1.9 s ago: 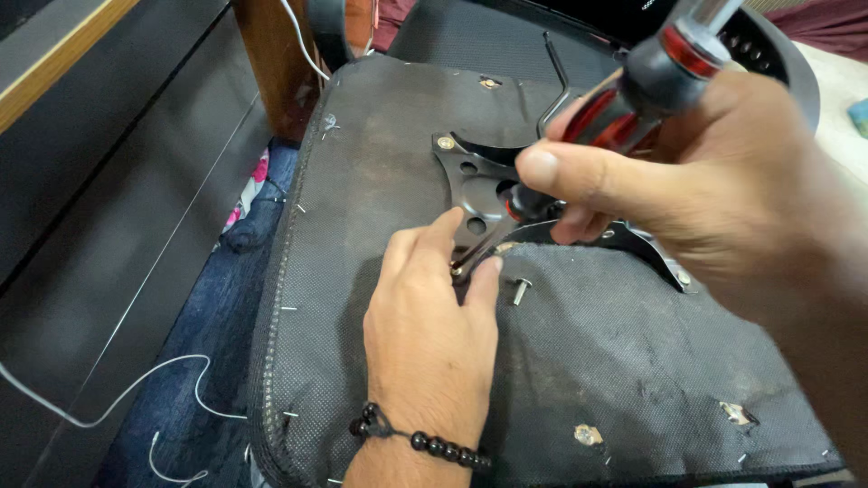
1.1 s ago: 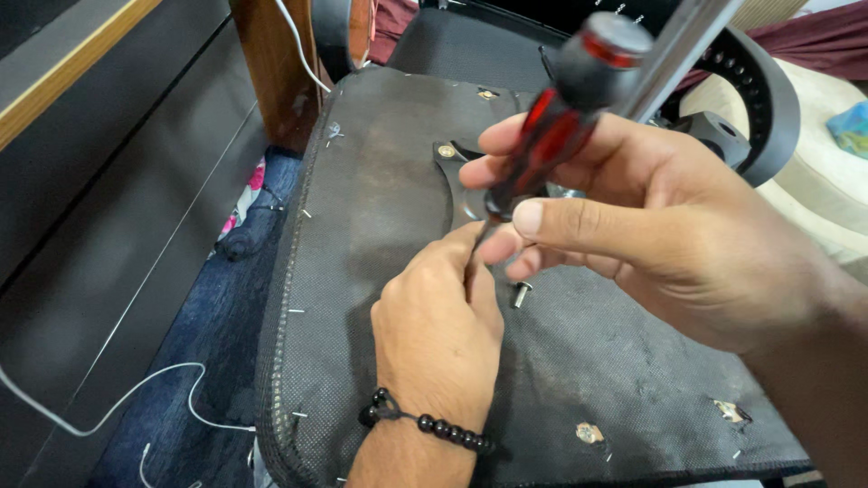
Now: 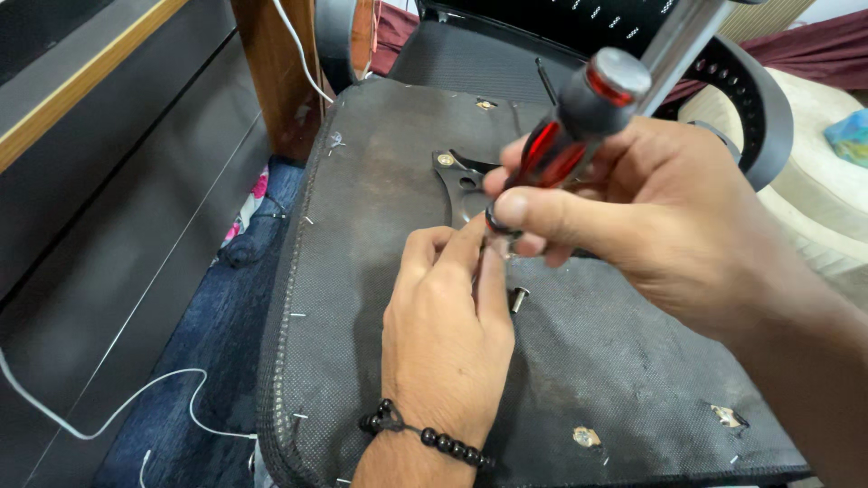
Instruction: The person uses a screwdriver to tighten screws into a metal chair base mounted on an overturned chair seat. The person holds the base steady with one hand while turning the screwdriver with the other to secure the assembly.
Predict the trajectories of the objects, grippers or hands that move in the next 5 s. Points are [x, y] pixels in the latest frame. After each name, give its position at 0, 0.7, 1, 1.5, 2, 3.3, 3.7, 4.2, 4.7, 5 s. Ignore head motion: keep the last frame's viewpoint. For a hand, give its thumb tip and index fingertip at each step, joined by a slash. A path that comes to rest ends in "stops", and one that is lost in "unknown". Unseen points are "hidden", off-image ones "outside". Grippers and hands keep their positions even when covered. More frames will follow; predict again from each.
red and black screwdriver: [547, 159] [574, 171] [580, 165] [589, 160] [594, 156] [585, 167] [578, 153] [556, 157] [571, 179] [572, 169]
left hand: [495, 248]/[492, 220] [502, 293]/[473, 254] [531, 262]/[489, 243] [525, 237]/[507, 238] [524, 241]/[505, 232] [511, 253]/[494, 251] [510, 247]/[493, 251] [504, 244]/[487, 249] [510, 247]/[491, 248] [517, 242]/[494, 254]
right hand: [523, 208]/[517, 179] [500, 210]/[523, 185] [536, 202]/[509, 178] [525, 193]/[532, 166] [526, 178]/[516, 161] [514, 194]/[537, 194] [565, 171]/[535, 148] [563, 177]/[538, 117] [546, 148]/[573, 162] [602, 98]/[596, 82]

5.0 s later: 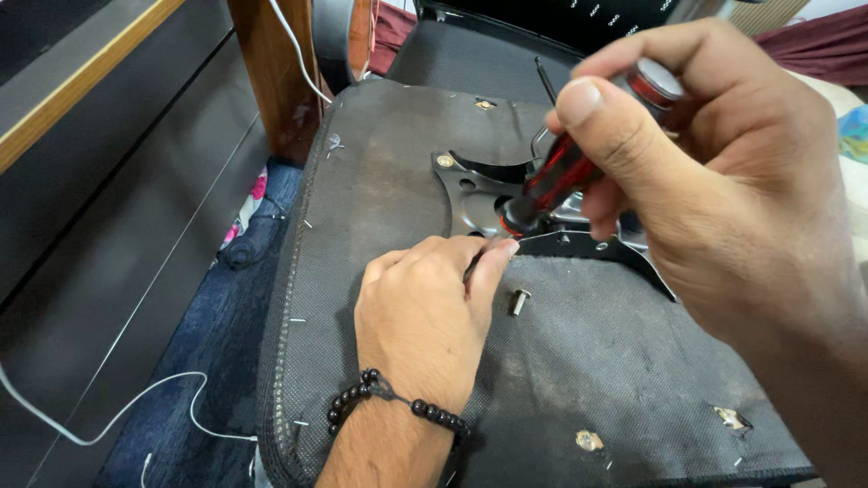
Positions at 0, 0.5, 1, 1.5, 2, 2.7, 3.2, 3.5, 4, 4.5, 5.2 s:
red and black screwdriver: [562, 174] [551, 157] [540, 153] [547, 166] [550, 166] [543, 164] [534, 165] [541, 180] [542, 177] [547, 162] [553, 171]
left hand: [509, 246]/[486, 258] [501, 246]/[476, 259] [507, 235]/[491, 226] [503, 248]/[491, 245] [504, 240]/[487, 255] [504, 241]/[482, 257] [500, 242]/[479, 256] [503, 246]/[484, 250] [503, 245]/[486, 249] [502, 244]/[484, 253] [507, 243]/[488, 259]
right hand: [590, 101]/[584, 84] [620, 112]/[633, 39] [590, 114]/[642, 59] [611, 113]/[653, 78] [634, 107]/[656, 71] [623, 85]/[634, 47] [614, 86]/[607, 54] [603, 78]/[613, 81] [616, 75]/[613, 65] [674, 91]/[665, 60] [586, 82]/[652, 40]

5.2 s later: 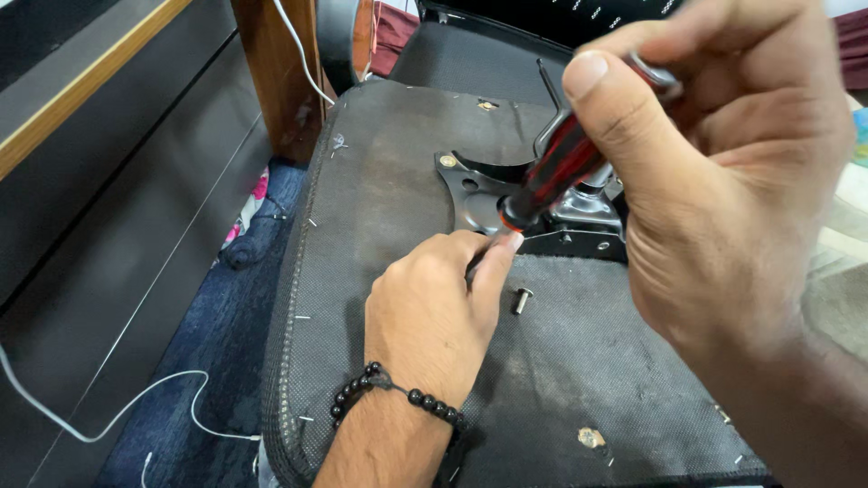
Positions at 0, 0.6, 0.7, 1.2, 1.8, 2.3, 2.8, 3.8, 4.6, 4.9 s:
red and black screwdriver: [556, 165] [542, 162] [554, 161] [569, 193] [563, 169] [555, 170] [532, 199] [538, 191] [566, 196] [583, 199]
left hand: [510, 240]/[490, 255] [510, 236]/[473, 241] [510, 236]/[481, 231] [518, 251]/[509, 242] [517, 241]/[506, 227] [526, 231]/[499, 220] [535, 234]/[471, 246] [551, 219]/[488, 214] [560, 241]/[533, 183] [567, 238]/[539, 195]
right hand: [589, 79]/[654, 38] [607, 109]/[639, 71] [639, 103]/[639, 80] [610, 59]/[580, 133] [646, 33]/[583, 120] [621, 23]/[597, 110] [561, 58]/[538, 135] [570, 4]/[524, 92] [700, 97]/[589, 101] [724, 51]/[642, 106]

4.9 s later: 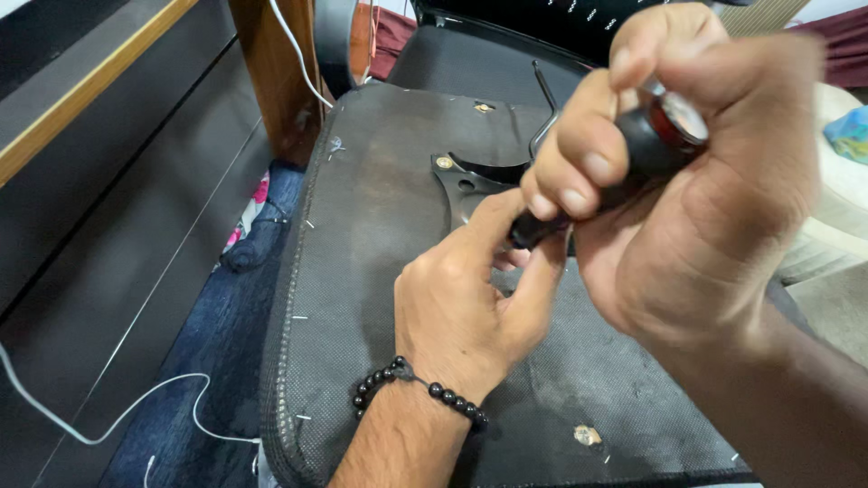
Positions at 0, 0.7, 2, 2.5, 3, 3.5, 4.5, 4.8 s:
red and black screwdriver: [576, 197] [571, 191] [539, 163] [548, 161] [568, 183] [574, 164] [536, 131] [540, 163]
left hand: [562, 236]/[534, 193] [560, 245]/[530, 212] [538, 211]/[507, 260] [535, 212]/[498, 260] [530, 225]/[503, 247] [564, 245]/[530, 192] [552, 146]/[525, 119] [568, 181]/[497, 157]
right hand: [712, 48]/[632, 103] [636, 28]/[630, 142] [608, 58]/[585, 64] [686, 67]/[635, 76] [676, 44]/[643, 115] outside/[650, 88] [591, 5]/[558, 39] [571, 97]/[578, 17]

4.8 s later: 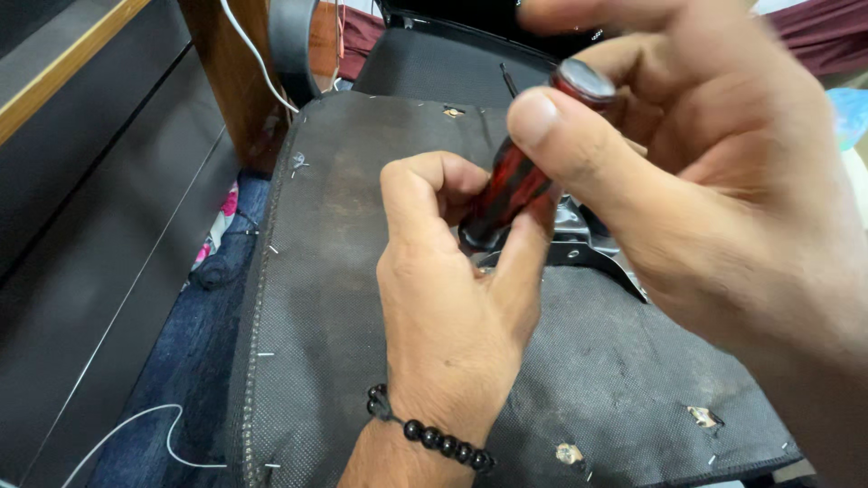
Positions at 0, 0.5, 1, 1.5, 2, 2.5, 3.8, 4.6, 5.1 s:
red and black screwdriver: [510, 184] [543, 192] [530, 189] [538, 184] [537, 181] [546, 194] [514, 175] [552, 172] [535, 190]
left hand: [541, 199]/[466, 174] [551, 236]/[520, 186] [522, 252]/[456, 237] [455, 294]/[442, 278] [458, 299]/[441, 283] [456, 292]/[452, 265] [447, 290]/[443, 254] [456, 287]/[448, 262] [458, 287]/[449, 267]
right hand: [536, 119]/[540, 31] [645, 144]/[583, 86] [629, 104]/[597, 47] [609, 131]/[593, 71] [634, 105]/[608, 47] [569, 121]/[553, 80] [512, 212]/[485, 178] [504, 212]/[511, 211] [487, 241]/[507, 230]

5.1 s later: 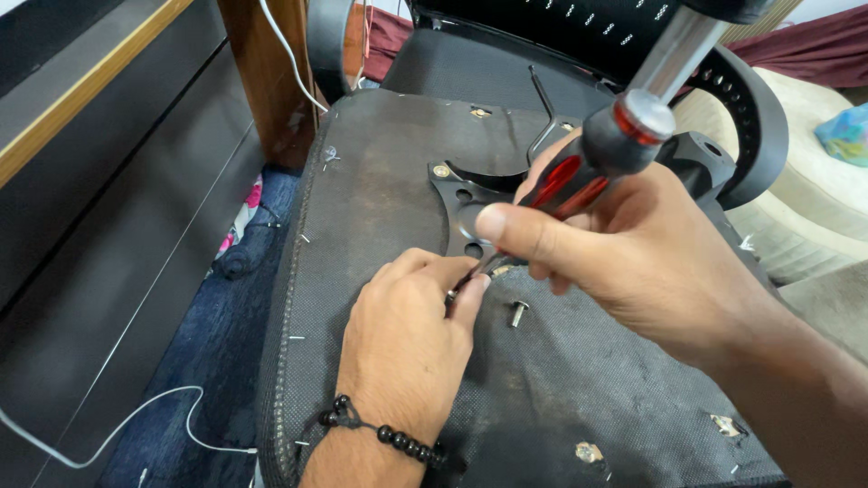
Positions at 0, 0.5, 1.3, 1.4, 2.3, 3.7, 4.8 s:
red and black screwdriver: [559, 187] [569, 191] [579, 185] [571, 186] [583, 184] [554, 177] [577, 171]
left hand: [478, 281]/[469, 261] [484, 278]/[472, 272] [481, 280]/[474, 261] [478, 279]/[471, 262] [446, 279]/[412, 272] [441, 203]/[441, 197] [477, 280]/[470, 267]
right hand: [510, 235]/[529, 226] [526, 232]/[545, 216] [542, 229]/[513, 181] [542, 233]/[512, 185] [551, 224]/[510, 178] [536, 233]/[501, 187] [548, 207]/[547, 195]

